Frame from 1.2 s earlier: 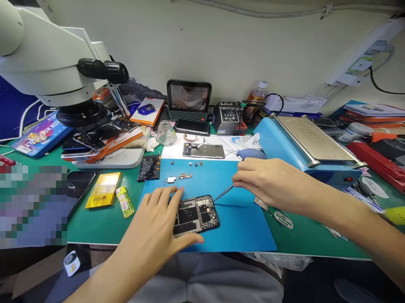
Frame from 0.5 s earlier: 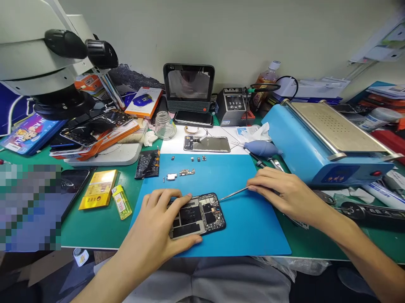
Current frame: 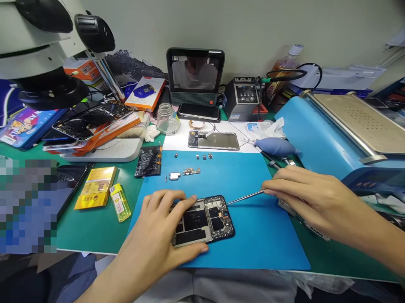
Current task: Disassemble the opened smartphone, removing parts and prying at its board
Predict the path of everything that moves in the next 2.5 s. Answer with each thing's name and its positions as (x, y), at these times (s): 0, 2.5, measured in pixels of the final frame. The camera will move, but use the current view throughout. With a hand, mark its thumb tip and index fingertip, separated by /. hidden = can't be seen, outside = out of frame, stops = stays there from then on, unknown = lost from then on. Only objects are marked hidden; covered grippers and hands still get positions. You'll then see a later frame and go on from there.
right hand: (277, 186)/(264, 191) (268, 190)/(255, 187)

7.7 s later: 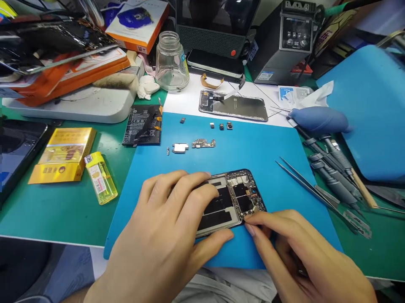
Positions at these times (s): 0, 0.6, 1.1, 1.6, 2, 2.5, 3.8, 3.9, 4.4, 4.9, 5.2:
opened smartphone frame with circuit board: (215, 204) (211, 203) (212, 202) (207, 204) (209, 206) (209, 206) (206, 208) (206, 209) (205, 209) (206, 208) (222, 211)
left hand: (227, 218)/(216, 192) (224, 213)/(215, 193) (223, 214)/(215, 191) (221, 215)/(216, 192) (227, 222)/(216, 193) (214, 215)/(216, 200) (216, 218)/(220, 214) (215, 217)/(223, 216) (214, 217)/(225, 218) (221, 219)/(223, 215) (223, 225)/(218, 204)

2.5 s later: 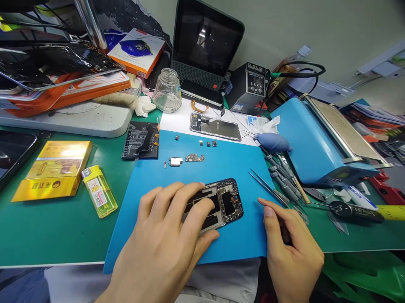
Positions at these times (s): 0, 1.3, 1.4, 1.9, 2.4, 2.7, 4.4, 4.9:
opened smartphone frame with circuit board: (202, 210) (201, 212) (201, 212) (200, 212) (200, 211) (212, 212) (224, 220) (226, 217)
left hand: (207, 216)/(208, 204) (208, 219)/(212, 215) (208, 218)/(215, 215) (208, 217)/(216, 217) (213, 218)/(214, 215) (214, 224)/(209, 207) (210, 177)/(251, 228) (213, 176)/(253, 230)
right hand: (265, 208)/(258, 200) (267, 195)/(246, 190) (263, 196)/(244, 192) (259, 194)/(242, 190) (261, 191)/(242, 187) (267, 191)/(252, 177) unknown

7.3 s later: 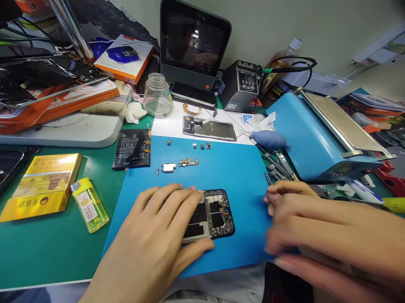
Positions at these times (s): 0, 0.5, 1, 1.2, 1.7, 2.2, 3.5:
metal tweezers: hidden (264, 184) (257, 184) (253, 187) (261, 207) (262, 206) (240, 188)
left hand: (212, 233)/(203, 196) (207, 225)/(202, 193) (210, 229)/(201, 191) (210, 233)/(203, 195) (201, 232)/(200, 219) (197, 233)/(205, 221) (199, 226)/(204, 211)

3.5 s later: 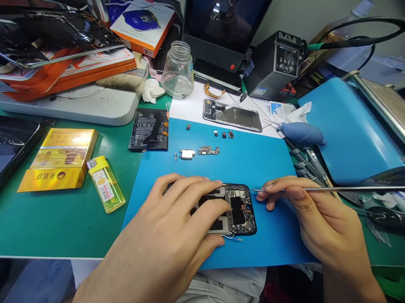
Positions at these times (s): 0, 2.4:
left hand: (223, 222)/(228, 206) (269, 193)/(265, 196)
right hand: (285, 182)/(267, 198) (303, 191)/(343, 153)

